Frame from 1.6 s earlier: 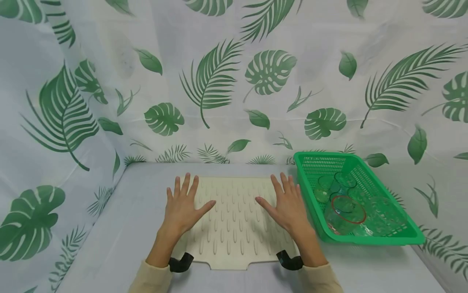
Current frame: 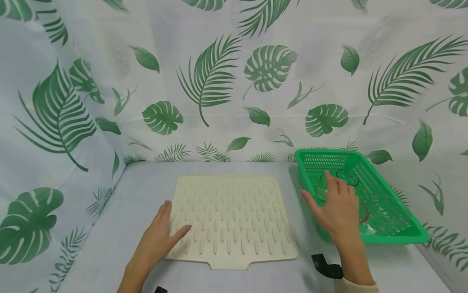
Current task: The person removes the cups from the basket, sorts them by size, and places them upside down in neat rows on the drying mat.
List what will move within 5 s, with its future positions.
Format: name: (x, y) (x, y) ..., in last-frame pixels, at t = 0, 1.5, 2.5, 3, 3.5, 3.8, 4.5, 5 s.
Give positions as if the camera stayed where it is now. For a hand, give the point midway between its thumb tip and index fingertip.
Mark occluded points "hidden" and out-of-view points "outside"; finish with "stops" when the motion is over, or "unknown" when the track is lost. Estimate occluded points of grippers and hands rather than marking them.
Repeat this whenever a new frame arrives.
pink translucent cup: (361, 212) (361, 212) (341, 212) (346, 200) (340, 193) (323, 192) (299, 193) (284, 194)
left hand: (188, 212) (183, 242) unknown
right hand: (322, 182) (356, 200) (359, 206) (366, 192) (359, 186) (340, 186) (311, 185) (292, 186)

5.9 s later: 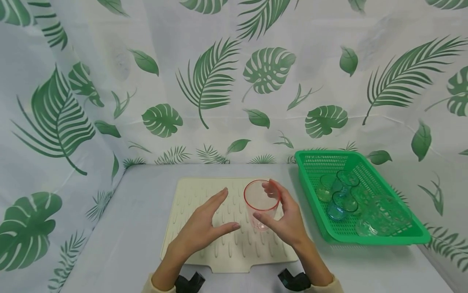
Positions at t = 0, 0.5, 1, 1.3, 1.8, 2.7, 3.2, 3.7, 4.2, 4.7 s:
pink translucent cup: (260, 204) (252, 209) (249, 212) (246, 213) (242, 216) (235, 213) (227, 209) (223, 206) (219, 207) (210, 192)
left hand: (241, 205) (244, 207) (247, 209) (247, 208) (247, 210) (243, 205) (232, 200) (214, 206) (207, 216) (188, 232)
right hand: (269, 196) (261, 201) (257, 204) (255, 205) (253, 207) (244, 220) (237, 226) (247, 207) (245, 194) (237, 178)

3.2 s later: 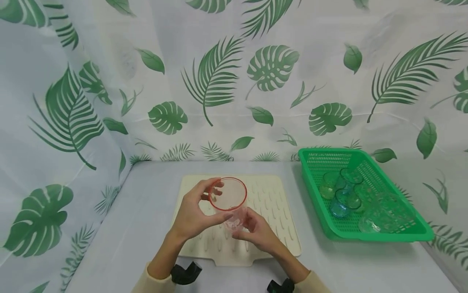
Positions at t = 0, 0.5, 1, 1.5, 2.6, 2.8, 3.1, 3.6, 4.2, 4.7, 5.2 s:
pink translucent cup: (230, 204) (227, 201) (223, 202) (214, 187) (205, 176) (205, 177) (203, 177) stops
left hand: (235, 195) (217, 201) (211, 211) (193, 226) (185, 243) (185, 243) unknown
right hand: (240, 222) (250, 202) (248, 190) (240, 175) (213, 165) (212, 165) (209, 164) (206, 165) (207, 161) (213, 163) (226, 165)

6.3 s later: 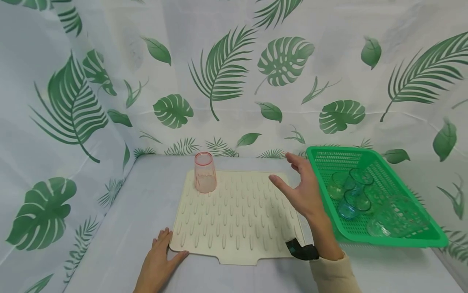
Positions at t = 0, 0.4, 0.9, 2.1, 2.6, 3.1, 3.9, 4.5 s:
large clear cup: (396, 218) (396, 218) (396, 218) (396, 218) (396, 218) (393, 217) (403, 208) (403, 198)
right hand: (288, 166) (327, 164) (383, 171) (410, 197) (413, 203) (410, 206) (424, 196) (413, 183)

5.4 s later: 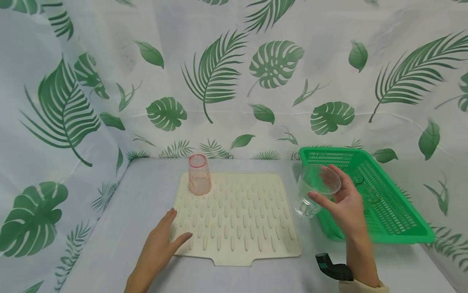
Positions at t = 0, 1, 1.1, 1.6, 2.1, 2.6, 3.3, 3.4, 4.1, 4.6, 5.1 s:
large clear cup: (317, 190) (251, 205) (248, 208) (237, 218) (234, 217) (232, 208) (241, 199) (239, 200) (244, 193) (239, 183) (233, 175)
left hand: (192, 220) (240, 201) (241, 202) (243, 207) (243, 208) (238, 199) (226, 211) (229, 214) (214, 222) (191, 234) (186, 239)
right hand: (326, 179) (261, 195) (257, 197) (245, 207) (246, 210) (237, 228) (267, 191) (267, 188) (254, 176) (247, 166) (241, 161)

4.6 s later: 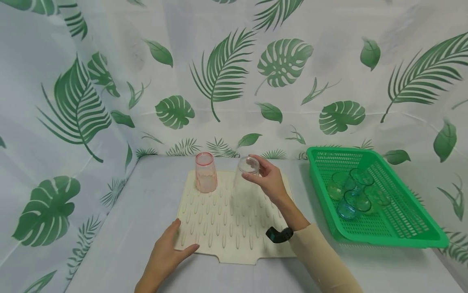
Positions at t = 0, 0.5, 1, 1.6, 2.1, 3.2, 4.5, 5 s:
large clear cup: (246, 181) (240, 174) stops
right hand: (254, 165) (248, 159) (246, 160) (248, 159) (270, 148) (335, 166) (364, 195) (361, 201)

